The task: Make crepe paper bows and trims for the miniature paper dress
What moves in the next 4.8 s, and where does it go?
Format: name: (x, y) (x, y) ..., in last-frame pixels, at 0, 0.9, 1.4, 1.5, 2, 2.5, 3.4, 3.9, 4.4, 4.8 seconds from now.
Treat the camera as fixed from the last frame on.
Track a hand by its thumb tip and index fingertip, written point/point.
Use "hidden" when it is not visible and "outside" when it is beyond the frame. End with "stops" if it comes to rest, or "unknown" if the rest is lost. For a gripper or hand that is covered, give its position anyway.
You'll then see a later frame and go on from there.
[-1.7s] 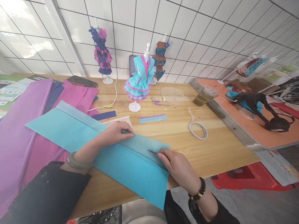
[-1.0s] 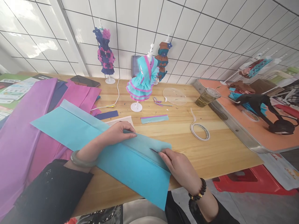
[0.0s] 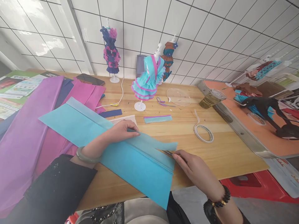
black and yellow thread snips: (170, 154) (158, 151) (153, 149) (153, 149) (154, 148) (153, 148) (158, 148) (160, 155) (185, 140) (156, 149)
right hand: (176, 155)/(173, 159) (162, 153)/(164, 159) (157, 150)/(158, 155) (157, 151)/(159, 155) (158, 150)/(158, 154) (157, 150)/(158, 153) (163, 150)/(162, 154) (161, 156)/(158, 159) (187, 141)/(188, 148) (159, 151)/(158, 156)

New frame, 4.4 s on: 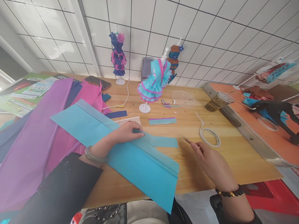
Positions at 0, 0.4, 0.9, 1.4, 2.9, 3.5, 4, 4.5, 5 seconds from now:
black and yellow thread snips: (191, 143) (161, 151) (154, 148) (151, 147) (150, 144) (146, 143) (146, 142) (143, 141) (143, 141)
left hand: (144, 135)/(143, 135) (144, 135)/(143, 136) (144, 135)/(143, 136) (144, 135)/(143, 136) (140, 131)/(146, 125) stops
right hand: (192, 145)/(193, 151) (164, 153)/(163, 158) (158, 149)/(159, 154) (154, 148)/(156, 153) (153, 147)/(156, 152) (149, 144)/(153, 149) (149, 143)/(153, 149) (145, 142)/(150, 146) (144, 141)/(149, 145)

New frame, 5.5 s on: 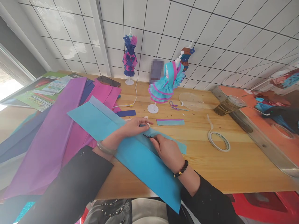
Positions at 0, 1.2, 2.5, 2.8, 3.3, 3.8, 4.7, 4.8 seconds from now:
black and yellow thread snips: (150, 138) (148, 136) (145, 134) (144, 134) (143, 133) (176, 141) (208, 139) (208, 139)
turquoise crepe paper strip: hidden (167, 137) (164, 135) (164, 135) (164, 134) (161, 134) (159, 132) (157, 132)
left hand: (149, 128)/(154, 125) (145, 127)/(148, 121) (143, 126)/(147, 121) (143, 126)/(147, 121) (144, 126)/(147, 121) (145, 125)/(148, 120) (149, 123)/(153, 118) (146, 121)/(150, 116)
right hand: (152, 139)/(155, 143) (151, 138)/(154, 142) (146, 135)/(151, 139) (145, 135)/(150, 138) (145, 135)/(149, 137) (180, 142)/(176, 144) (171, 135)/(168, 122) (171, 136)/(166, 124)

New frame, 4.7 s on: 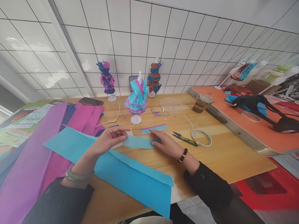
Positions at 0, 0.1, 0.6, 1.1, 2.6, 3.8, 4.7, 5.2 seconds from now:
large turquoise crepe paper sheet: (114, 168) (114, 168) (114, 168) (114, 168) (116, 167) (113, 176) (73, 164) (10, 149)
turquoise crepe paper strip: (140, 143) (138, 143) (140, 145) (150, 142) (158, 144) stops
left hand: (127, 136)/(131, 130) (124, 135)/(128, 129) (122, 134)/(125, 129) (130, 139)/(131, 133) (118, 146)/(118, 146) (85, 169)/(100, 168) (65, 163)/(65, 165) (15, 151)/(2, 148)
right hand: (154, 143)/(150, 130) (154, 144)/(148, 133) (163, 151)/(160, 152) (172, 142)/(172, 137) (164, 176)/(161, 170) (181, 174)/(173, 176) (186, 170)/(181, 156) (178, 170)/(175, 160)

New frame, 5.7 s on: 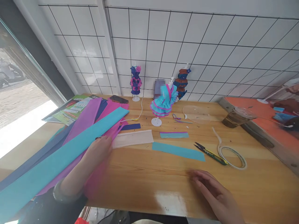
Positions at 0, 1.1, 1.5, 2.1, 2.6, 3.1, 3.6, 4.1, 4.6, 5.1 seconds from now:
black and yellow thread snips: (211, 154) (211, 154) (211, 154) (211, 154) (211, 154) (211, 154) (211, 154) (211, 151) (213, 153) (270, 166)
narrow purple paper strip: (118, 131) (150, 164) (169, 172) (174, 163) (175, 163) (174, 162) (175, 163) (176, 165) (173, 166) (173, 166)
left hand: (113, 143)/(111, 148) (142, 164)/(147, 170) (164, 169)/(177, 174) (164, 157)/(164, 159) (162, 154)/(156, 160) (162, 153)/(156, 159) (160, 156)/(155, 162) (159, 156)/(149, 161) (156, 155)/(144, 160) (153, 142)/(152, 145)
right hand: (198, 183)/(193, 176) (192, 179)/(187, 165) (182, 177)/(177, 177) (194, 167)/(198, 178) (199, 165)/(204, 175) (199, 162)/(208, 175) (200, 164)/(211, 177) (216, 159)/(216, 160) (218, 163)/(214, 162) (273, 177)/(271, 175)

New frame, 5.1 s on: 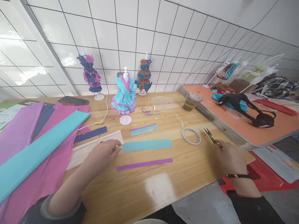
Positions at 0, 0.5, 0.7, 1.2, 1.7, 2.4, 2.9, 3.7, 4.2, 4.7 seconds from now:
roll of white double-sided tape: (191, 136) (191, 136) (190, 136) (184, 130) (174, 143) (173, 144) (171, 143) (186, 142) (184, 139) (183, 141)
left hand: (120, 147)/(121, 149) (125, 151)/(126, 158) (125, 150)/(128, 151) (123, 146)/(128, 144) (148, 169)/(144, 157) (148, 154)/(148, 162) (148, 152)/(147, 159) (128, 147)/(127, 152) (120, 156)/(115, 159) (121, 156)/(117, 159)
right hand: (216, 144)/(215, 143) (204, 137)/(204, 134) (190, 127)/(191, 127) (180, 127)/(178, 128) (164, 151)/(160, 149) (164, 152)/(160, 150) (169, 153)/(170, 147) (182, 143)/(183, 144) (181, 142)/(181, 142) (179, 142)/(180, 145)

